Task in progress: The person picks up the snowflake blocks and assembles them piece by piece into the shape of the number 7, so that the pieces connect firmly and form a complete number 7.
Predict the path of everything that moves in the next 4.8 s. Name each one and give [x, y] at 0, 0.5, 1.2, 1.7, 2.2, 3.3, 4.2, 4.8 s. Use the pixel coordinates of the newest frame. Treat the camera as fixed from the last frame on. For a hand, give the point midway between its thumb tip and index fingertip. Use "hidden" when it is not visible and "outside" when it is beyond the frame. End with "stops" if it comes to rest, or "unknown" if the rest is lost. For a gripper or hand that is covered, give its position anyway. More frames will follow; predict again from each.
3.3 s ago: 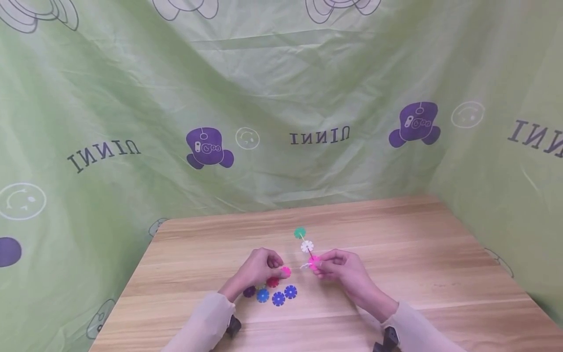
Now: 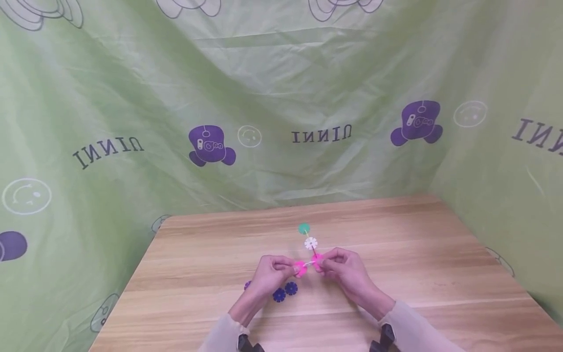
multicolored snowflake block chain: [311, 243] [308, 242] [314, 237] [320, 235] [319, 236] [318, 238] [312, 234] [311, 236]
pink snowflake block: [301, 268] [300, 266] [307, 262] stops
light blue snowflake block: hidden hidden hidden hidden [269, 268] [276, 264] [298, 263] [302, 266]
left hand: [299, 270] [299, 269] [301, 264] [281, 268] [271, 271] [273, 267] [297, 269] [302, 271]
right hand: [321, 264] [319, 261] [310, 266] [315, 264] [315, 265] [313, 266] stops

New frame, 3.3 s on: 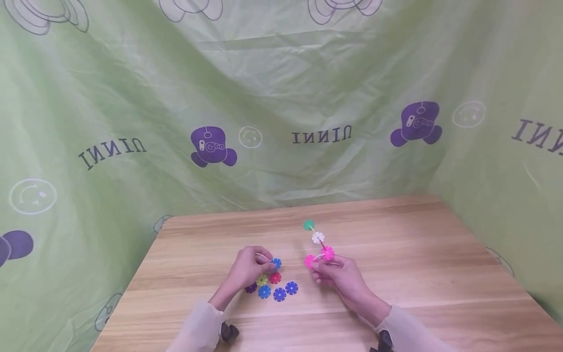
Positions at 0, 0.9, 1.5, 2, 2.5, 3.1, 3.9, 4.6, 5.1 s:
light blue snowflake block: [276, 264] [299, 262] [302, 265] [301, 263] [303, 265] [304, 268] [304, 267] [304, 266] [304, 262]
purple snowflake block: [251, 287] [251, 287] [251, 287] [251, 287] [251, 287] [251, 287] [250, 286] [257, 282] [284, 274]
left hand: [273, 267] [297, 268] [302, 270] [302, 268] [277, 265] [252, 285] [250, 292] [257, 285] [282, 275]

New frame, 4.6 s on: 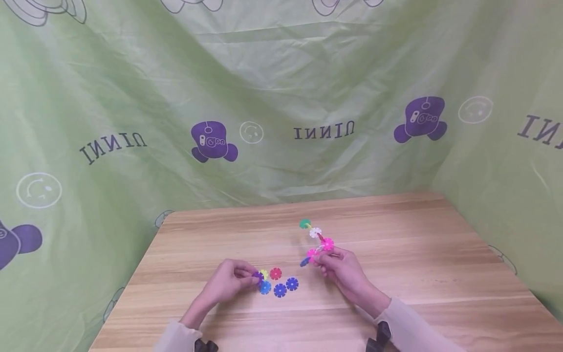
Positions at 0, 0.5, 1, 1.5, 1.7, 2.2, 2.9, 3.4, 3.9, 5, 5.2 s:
multicolored snowflake block chain: [315, 233] [315, 230] [314, 229] [315, 226] [314, 226] [316, 227] [311, 223] [314, 220] stops
pink snowflake block: [313, 255] [313, 252] [312, 252] [314, 250] [313, 251] [314, 252] [314, 246] [318, 244] stops
light blue snowflake block: [304, 262] [305, 258] [305, 259] [307, 258] [306, 258] [309, 258] [309, 253] [312, 252] stops
purple snowflake block: [258, 278] [285, 270] [296, 268] [299, 266] [299, 266] [303, 266] [303, 261] [306, 259] [311, 259] stops
yellow snowflake block: [264, 274] [264, 274] [264, 274] [264, 274] [264, 274] [264, 274] [264, 274] [264, 274] [263, 273] [286, 263] [292, 262]
left hand: [258, 280] [282, 271] [294, 268] [298, 267] [298, 267] [300, 266] [302, 263] [283, 260] [263, 276] [282, 270] [290, 269]

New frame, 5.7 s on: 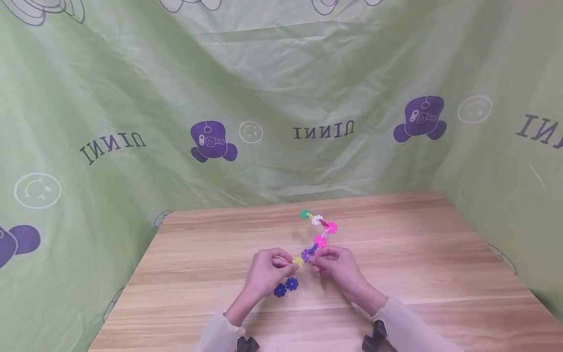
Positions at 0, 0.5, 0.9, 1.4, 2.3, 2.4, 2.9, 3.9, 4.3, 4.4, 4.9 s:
red snowflake block: hidden hidden hidden hidden [276, 272] [276, 271] [275, 273] [294, 271] stops
left hand: [296, 267] [301, 270] [303, 270] [300, 268] [278, 277] [277, 277] [278, 277] [295, 270] stops

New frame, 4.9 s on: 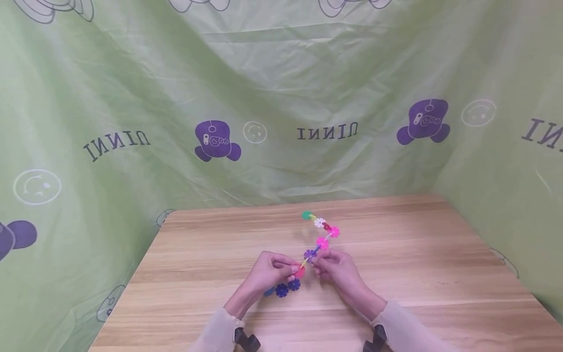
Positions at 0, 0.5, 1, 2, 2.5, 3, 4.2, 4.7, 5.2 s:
multicolored snowflake block chain: [319, 223] [321, 221] [322, 220] [325, 220] [324, 220] [324, 219] stops
pink snowflake block: [323, 243] [325, 241] [327, 240] [330, 239] [329, 238] [328, 236] [331, 233] stops
light blue snowflake block: [317, 249] [319, 246] [320, 245] [323, 245] [322, 244] [321, 242] [325, 237] stops
purple snowflake block: [310, 255] [312, 253] [314, 251] [317, 250] [316, 250] [315, 248] [319, 244] stops
yellow snowflake block: [304, 263] [306, 260] [308, 258] [311, 257] [310, 257] [309, 255] [314, 250] stops
red snowflake block: [299, 272] [302, 268] [303, 266] [306, 265] [305, 264] [304, 262] [308, 258] stops
light blue snowflake block: [269, 291] [269, 291] [269, 291] [268, 286] [282, 275] [295, 270] [302, 266] stops
left hand: [298, 269] [301, 266] [283, 269] [270, 291] [281, 279] [295, 275] [300, 276] [297, 284] [296, 288]
right hand: [314, 262] [306, 272] [308, 271] [310, 270] [310, 270] [309, 268] [314, 264] stops

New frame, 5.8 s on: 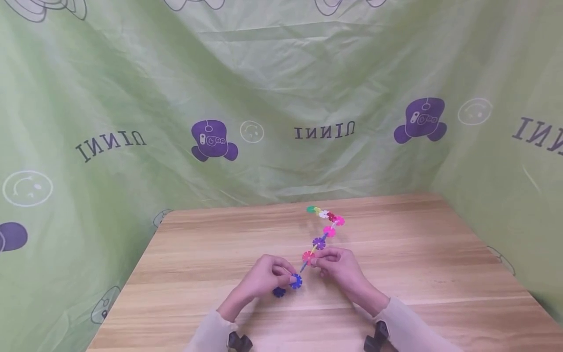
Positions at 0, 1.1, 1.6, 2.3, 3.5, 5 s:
red snowflake block: [308, 258] [308, 260] [307, 261] [307, 254] [312, 249] [311, 246]
light blue snowflake block: [303, 267] [304, 269] [302, 270] [305, 263] [308, 257] [307, 255]
dark blue snowflake block: [296, 282] [298, 280] [298, 279] [301, 272] [305, 266] [304, 264]
dark blue snowflake block: [279, 291] [279, 291] [279, 291] [279, 291] [285, 288] [299, 273]
left hand: [295, 280] [298, 279] [297, 277] [300, 270] [286, 294] [300, 279]
right hand: [314, 261] [314, 266] [312, 266] [305, 278] [309, 271] [309, 269]

